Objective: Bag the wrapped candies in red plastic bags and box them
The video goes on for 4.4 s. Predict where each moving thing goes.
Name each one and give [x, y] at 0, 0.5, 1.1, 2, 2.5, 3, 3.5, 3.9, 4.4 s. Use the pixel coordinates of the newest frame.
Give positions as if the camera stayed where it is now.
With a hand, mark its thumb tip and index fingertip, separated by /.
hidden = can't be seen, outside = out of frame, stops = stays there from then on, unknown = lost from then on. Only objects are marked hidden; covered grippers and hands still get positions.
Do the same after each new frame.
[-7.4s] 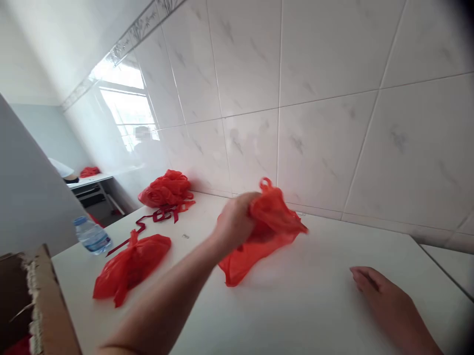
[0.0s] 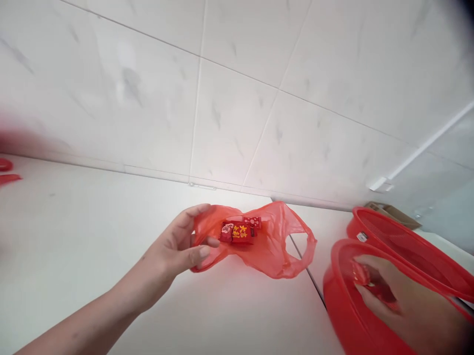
red plastic bag with candies: [252, 240] [235, 253] [230, 255] [218, 248] [227, 254] [229, 253] [227, 258] [228, 245] [227, 242]
left hand: [213, 243]/[212, 210] [201, 245]/[206, 207] [177, 229]/[189, 192] [216, 163]/[209, 145] [238, 219]/[249, 208] [220, 204]/[225, 213] [219, 210]/[220, 218] [200, 233]/[195, 247] [178, 281]/[198, 268]
right hand: [357, 282]/[357, 270] [273, 230]/[265, 222] [289, 278]/[306, 296] [296, 180]/[276, 177] [240, 191]/[244, 220] [252, 202]/[234, 217] [242, 207]/[232, 200] [250, 198]/[242, 199] [251, 210]/[247, 211]

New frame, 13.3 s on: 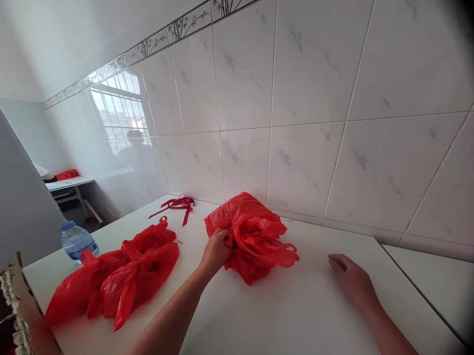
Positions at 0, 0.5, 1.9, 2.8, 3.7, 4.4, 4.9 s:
large bundle of red plastic bags: [248, 235] [242, 229] [230, 217] [237, 217] [224, 219] [214, 210] [214, 209]
left hand: [226, 245]/[229, 247] [259, 272]/[258, 252] [232, 241]/[237, 241] [212, 240]/[220, 230] [227, 243]/[229, 223] [202, 229]/[210, 215] [229, 248]/[236, 239]
right hand: [331, 259]/[328, 258] [279, 270]/[272, 255] [254, 237]/[250, 230] [262, 237]/[261, 226] [227, 258]/[221, 251] [334, 257]/[339, 266] unknown

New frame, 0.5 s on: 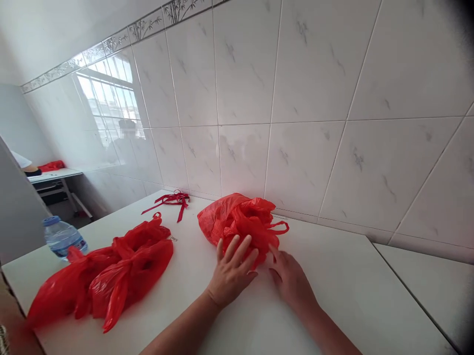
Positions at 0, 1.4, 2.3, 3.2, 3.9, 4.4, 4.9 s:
large bundle of red plastic bags: [238, 226] [227, 214] [234, 214] [221, 215] [210, 206] stops
empty red plastic bag: hidden hidden hidden hidden hidden [213, 273] [205, 282]
left hand: [255, 269]/[255, 249] [228, 238]/[233, 238] [208, 236]/[216, 226] [223, 239]/[225, 220] [197, 225]/[206, 211] [224, 245]/[232, 235] [232, 237]/[239, 235]
right hand: [274, 266]/[268, 252] [250, 234]/[247, 227] [258, 233]/[257, 222] [223, 254]/[216, 247] [328, 254]/[332, 263] unknown

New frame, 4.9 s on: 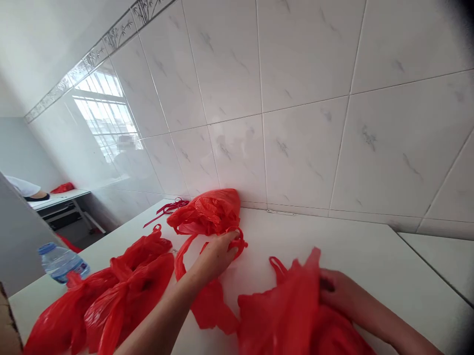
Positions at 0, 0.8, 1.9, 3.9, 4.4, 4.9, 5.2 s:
small bunch of red plastic bags: hidden [308, 240] [282, 217] [275, 222] stops
empty red plastic bag: [210, 301] [199, 280] [240, 307] [322, 302] [289, 284] [297, 289] [299, 291]
left hand: [233, 248]/[241, 244] [287, 254]/[291, 230] [224, 344]/[237, 294] [312, 289]/[306, 290] [309, 289]/[308, 304] [323, 303]/[308, 304] [330, 307]/[320, 309]

